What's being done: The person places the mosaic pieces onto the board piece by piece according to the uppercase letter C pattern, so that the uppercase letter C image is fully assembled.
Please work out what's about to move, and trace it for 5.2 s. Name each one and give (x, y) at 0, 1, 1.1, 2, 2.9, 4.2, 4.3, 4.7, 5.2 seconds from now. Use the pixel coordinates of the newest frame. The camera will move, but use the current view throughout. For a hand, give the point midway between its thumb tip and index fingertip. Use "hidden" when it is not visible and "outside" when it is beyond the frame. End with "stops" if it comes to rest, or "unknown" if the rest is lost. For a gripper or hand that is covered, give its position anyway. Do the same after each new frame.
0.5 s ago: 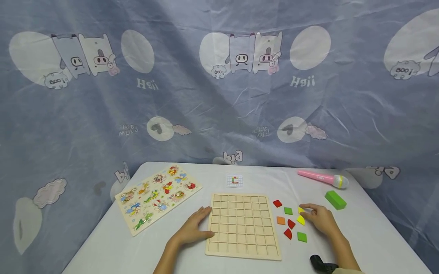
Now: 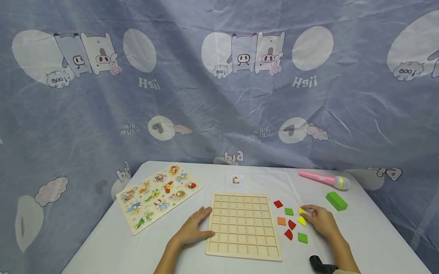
yellow quarter-circle tile: (302, 211) (280, 198) (272, 196) (248, 203) stops
red square tile: (278, 204) (278, 204) (278, 204) (278, 204) (278, 204) (278, 203) (276, 201) (260, 189) (240, 198)
right hand: (307, 212) (285, 200) (278, 198) (253, 204) (256, 201) (284, 205) (282, 203) (265, 191) (246, 199)

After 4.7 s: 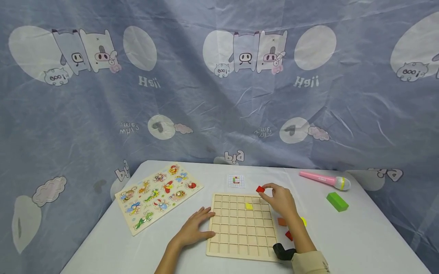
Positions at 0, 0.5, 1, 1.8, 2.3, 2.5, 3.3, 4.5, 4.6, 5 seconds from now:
red square tile: (261, 190) (241, 198) (242, 204) stops
right hand: (266, 192) (247, 200) (247, 205) (247, 204) (271, 202) (287, 205) (309, 223) (316, 220) stops

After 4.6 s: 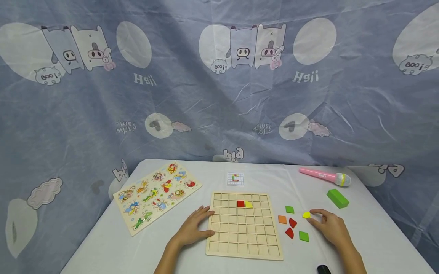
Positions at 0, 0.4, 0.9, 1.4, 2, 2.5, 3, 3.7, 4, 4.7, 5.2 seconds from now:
yellow quarter-circle tile: (307, 215) (306, 214) (296, 204) (255, 196) (234, 197) (233, 202) stops
right hand: (315, 217) (314, 217) (302, 206) (262, 197) (241, 198) (239, 203) (239, 204) (255, 199) (280, 201) (298, 211) (299, 207)

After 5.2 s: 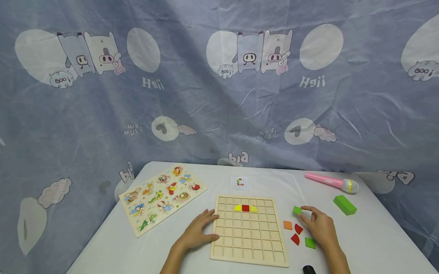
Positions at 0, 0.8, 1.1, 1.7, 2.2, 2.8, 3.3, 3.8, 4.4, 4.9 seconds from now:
green square tile: (298, 211) (248, 204) (238, 211) (238, 215) stops
green square tile: (310, 243) (310, 243) (310, 243) (310, 243) (310, 243) (310, 243) (310, 243) (310, 242) (310, 240) (286, 230)
right hand: (305, 213) (255, 207) (246, 211) (244, 215) (244, 215) (269, 219) (306, 231) (319, 246) (319, 244) (295, 233)

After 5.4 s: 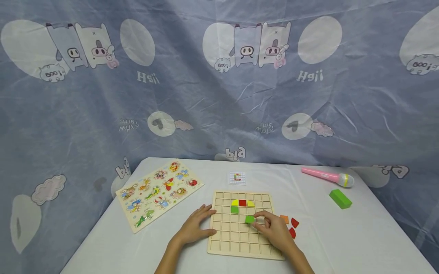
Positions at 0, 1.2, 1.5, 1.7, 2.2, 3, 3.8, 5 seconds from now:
green square tile: (250, 219) (235, 218) stops
red quarter-circle tile: (295, 222) (295, 222) (295, 222) (295, 222) (295, 222) (295, 222) (294, 215) (235, 225)
right hand: (257, 222) (243, 219) (243, 220) (246, 220) (282, 217) (302, 224) (301, 219) (241, 227)

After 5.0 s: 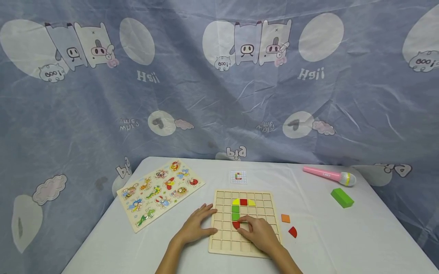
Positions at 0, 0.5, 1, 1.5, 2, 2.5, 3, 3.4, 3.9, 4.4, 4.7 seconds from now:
orange square tile: (285, 218) (285, 218) (285, 218) (286, 218) (286, 218) (287, 217) (269, 217) (251, 224) (246, 225) stops
right hand: (242, 227) (242, 226) (247, 224) (278, 218) (291, 219) (292, 218) (274, 219) (256, 226) (251, 227) (250, 228) (258, 227)

